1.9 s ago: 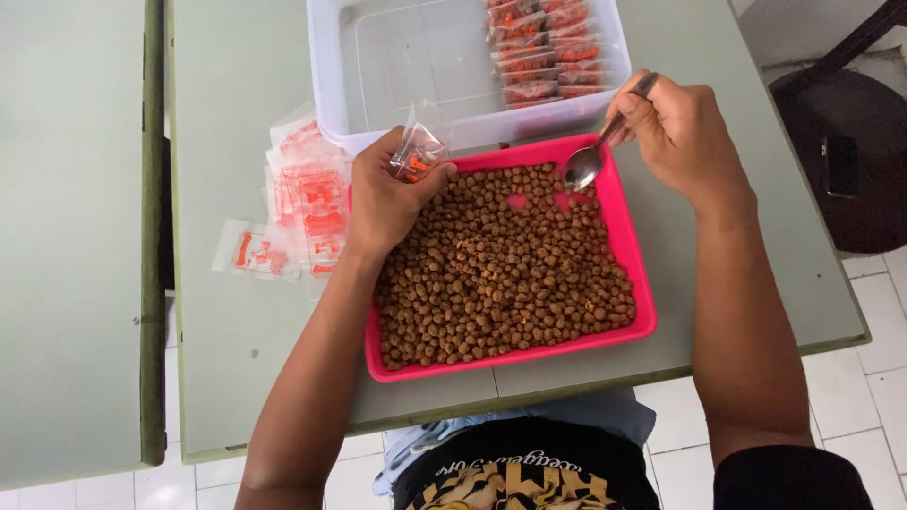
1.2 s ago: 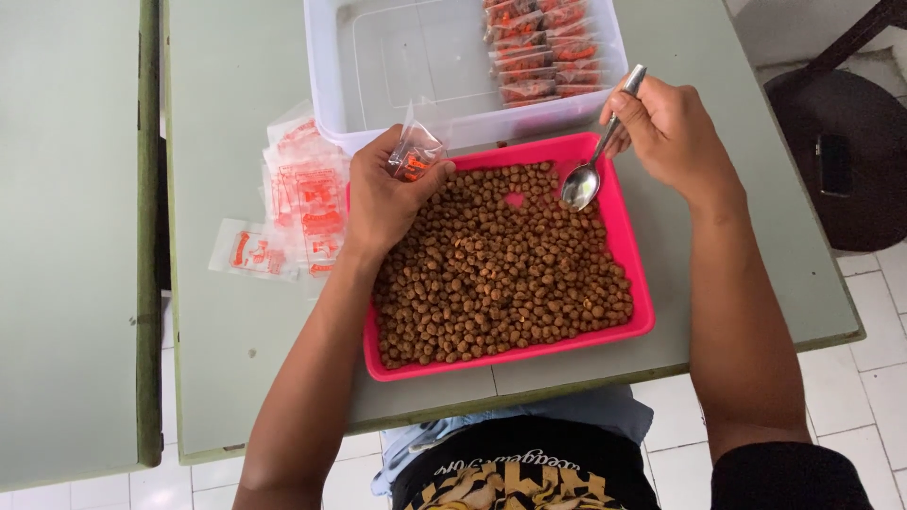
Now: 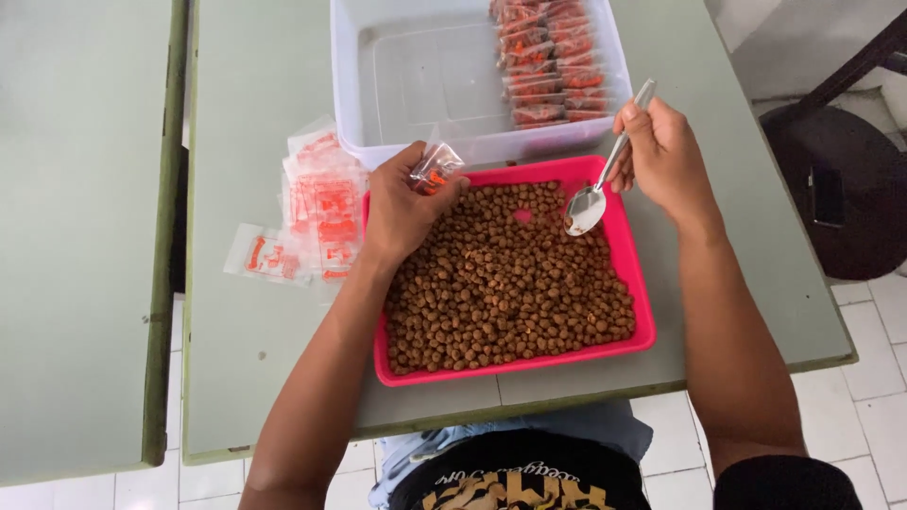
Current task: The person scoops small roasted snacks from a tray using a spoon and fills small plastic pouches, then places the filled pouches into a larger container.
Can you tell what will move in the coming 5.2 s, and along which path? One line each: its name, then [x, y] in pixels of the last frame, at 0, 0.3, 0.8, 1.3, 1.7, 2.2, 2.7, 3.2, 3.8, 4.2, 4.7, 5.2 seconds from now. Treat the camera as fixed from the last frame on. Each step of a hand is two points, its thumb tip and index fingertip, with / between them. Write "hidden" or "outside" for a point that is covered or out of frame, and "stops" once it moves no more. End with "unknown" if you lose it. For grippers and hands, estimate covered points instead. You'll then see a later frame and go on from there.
metal spoon: [611, 160] [596, 135] [515, 78] [466, 174] [468, 187] [462, 189] [487, 186] [484, 187] [476, 193] [487, 196] [501, 198] [501, 193]
small clear pouch with red print: [437, 166] [441, 171] [439, 166] [360, 136] [376, 139] stops
left hand: [463, 176]/[440, 186] [468, 181]/[456, 176] [468, 182]/[455, 160] [399, 136]/[385, 129] [411, 141]/[398, 134] [407, 142]/[397, 142] stops
right hand: [625, 107]/[617, 137] [630, 74]/[609, 86] [546, 46]/[529, 14] [480, 152]/[472, 146] [487, 177]/[475, 175] [484, 173]/[474, 180] [510, 154]/[505, 157] [506, 156]/[502, 160] [495, 165]/[493, 167] [507, 162]/[500, 161] [522, 161]/[510, 152] [522, 153]/[511, 146]

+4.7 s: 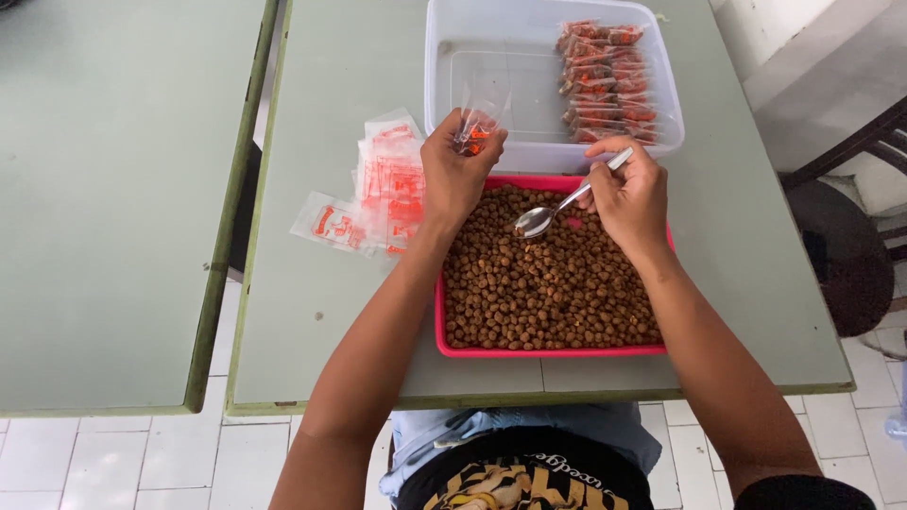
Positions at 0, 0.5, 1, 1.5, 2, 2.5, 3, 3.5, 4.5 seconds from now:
metal spoon: [572, 197] [572, 193] [558, 194] [594, 165] [619, 74] [630, 106] [532, 179] [530, 182] [528, 189]
small clear pouch with red print: [478, 127] [478, 128] [476, 129] [492, 138] [506, 148] [462, 125] stops
left hand: [501, 132]/[493, 131] [501, 132]/[494, 132] [501, 133]/[493, 132] [521, 149]/[505, 136] [529, 160]/[518, 151] [494, 125]/[484, 126] [487, 123]/[475, 121] stops
right hand: [599, 166]/[589, 157] [599, 159]/[588, 153] [584, 160]/[576, 158] [637, 125]/[637, 113] [659, 22]/[663, 11] [681, 87]/[676, 85] [556, 153]/[546, 156] [554, 153]/[545, 164] [546, 170]/[540, 176]

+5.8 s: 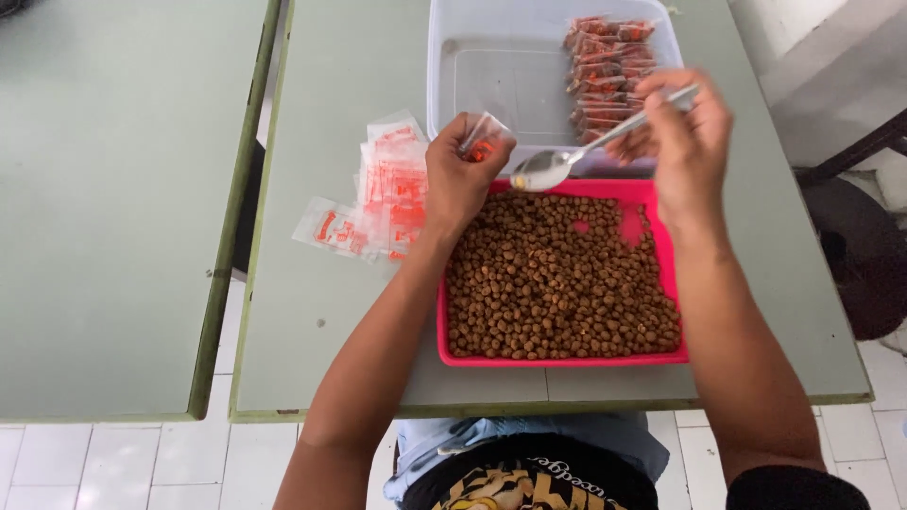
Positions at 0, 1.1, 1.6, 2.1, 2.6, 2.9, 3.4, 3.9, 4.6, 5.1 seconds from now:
metal spoon: [599, 142] [585, 194] [579, 205] [579, 200] [577, 204] [582, 200] [582, 195] [575, 204] [657, 99] [599, 143]
small clear pouch with red print: [483, 140] [488, 138] [489, 139] [490, 140] [489, 139] [489, 140] [490, 140] [491, 141] [516, 161] [533, 175]
left hand: [509, 138]/[498, 147] [516, 138]/[508, 146] [517, 139]/[507, 148] [519, 139]/[509, 146] [519, 140]/[509, 147] [519, 141]/[509, 149] [519, 140]/[511, 146] [520, 140]/[511, 147] [546, 175]/[539, 164] [546, 163]/[554, 179]
right hand: [645, 97]/[639, 90] [612, 169]/[598, 176] [601, 181]/[589, 186] [599, 165]/[594, 177] [596, 168]/[592, 182] [605, 160]/[601, 171] [602, 164]/[598, 173] [599, 166]/[592, 176] [723, 50]/[722, 53] [627, 127]/[618, 130]

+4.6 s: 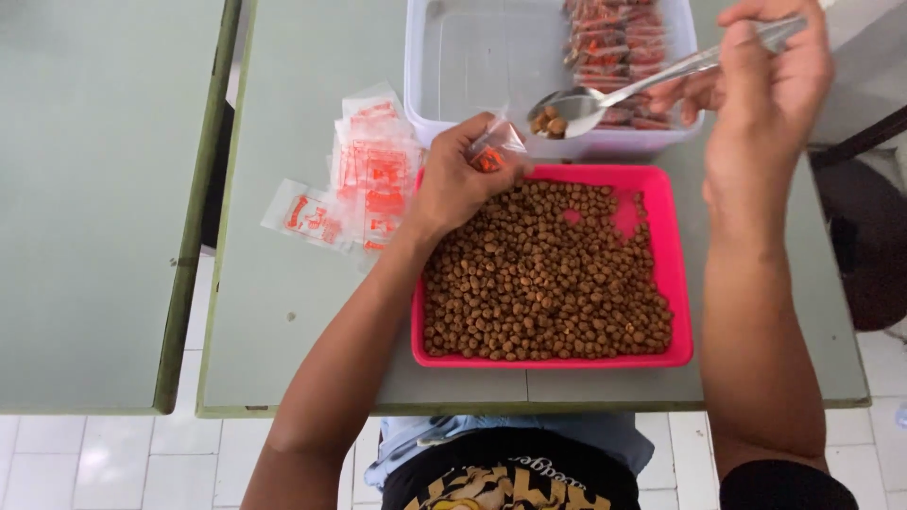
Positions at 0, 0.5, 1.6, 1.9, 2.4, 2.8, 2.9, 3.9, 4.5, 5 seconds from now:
metal spoon: [655, 81] [584, 133] [633, 160] [628, 168] [637, 155] [570, 199] [564, 202] [521, 235] [621, 178] [676, 143]
small clear pouch with red print: [496, 147] [515, 164] [479, 113] [476, 119] [470, 118] [469, 117] [471, 119] [474, 122] [511, 160] [531, 186]
left hand: [529, 164]/[522, 152] [529, 151]/[539, 169] [494, 109]/[501, 112] [512, 128]/[499, 116] [514, 135]/[496, 117] [509, 132]/[493, 116] [510, 132]/[494, 116] [512, 134]/[497, 119] [541, 176]/[530, 170] [548, 211]/[553, 172]
right hand: [735, 24]/[735, 26] [617, 116]/[608, 117] [653, 126]/[644, 143] [649, 123]/[642, 141] [672, 102]/[661, 124] [600, 165]/[581, 176] [592, 168]/[574, 180] [554, 209]/[531, 216] [672, 139]/[647, 128] [747, 118]/[716, 95]

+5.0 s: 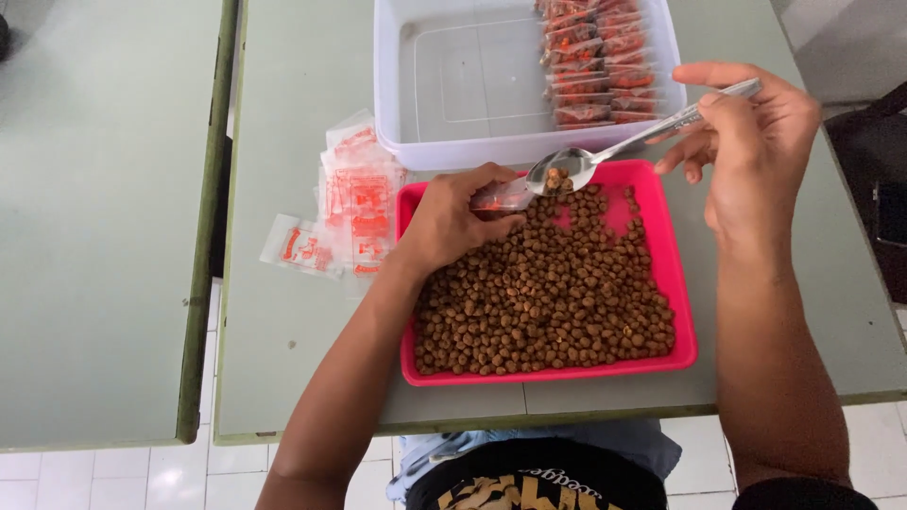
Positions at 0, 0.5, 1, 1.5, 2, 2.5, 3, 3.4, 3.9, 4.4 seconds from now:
metal spoon: [638, 139] [634, 138] [595, 140] [594, 121] [547, 173] [619, 122] [577, 172] [558, 187] [581, 168] [632, 137]
small clear pouch with red print: [500, 198] [497, 193] [496, 192] [495, 181] [489, 206] [485, 179] [424, 135] [428, 140] [443, 151] [479, 178]
left hand: [521, 221]/[521, 181] [520, 217]/[508, 182] [527, 216]/[517, 182] [519, 221]/[516, 185] [517, 187]/[527, 193] [514, 195]/[513, 181] [464, 149]/[440, 154] [470, 155]/[450, 145] [484, 164]/[469, 149] [505, 191]/[500, 185]
right hand: [706, 105]/[672, 84] [697, 105]/[664, 84] [647, 104]/[619, 101] [662, 104]/[633, 100] [602, 151]/[573, 154] [682, 85]/[662, 94] [606, 135]/[594, 145] [580, 153]/[569, 169] [612, 119]/[600, 140] [710, 80]/[693, 109]

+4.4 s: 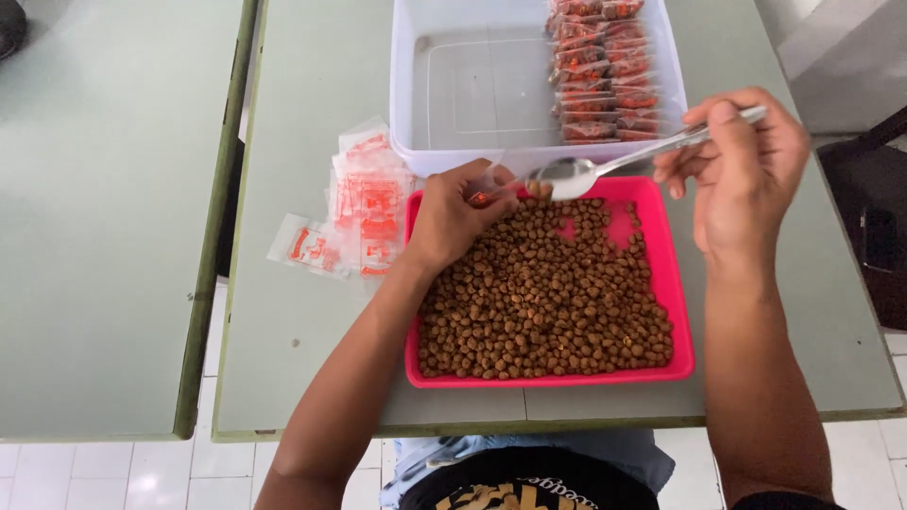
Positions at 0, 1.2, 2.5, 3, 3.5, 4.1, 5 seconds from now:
metal spoon: [641, 154] [630, 176] [628, 202] [628, 202] [628, 202] [622, 204] [653, 156]
small clear pouch with red print: [490, 187] [474, 170] [466, 161] [467, 159] [465, 158] [464, 161] [446, 152]
left hand: [515, 201]/[511, 195] [508, 184]/[496, 177] [502, 180]/[489, 158] [502, 178]/[488, 153] [502, 178]/[488, 156] [496, 173]/[484, 164] [479, 155]/[474, 160]
right hand: [716, 104]/[699, 130] [657, 145]/[645, 157] unknown

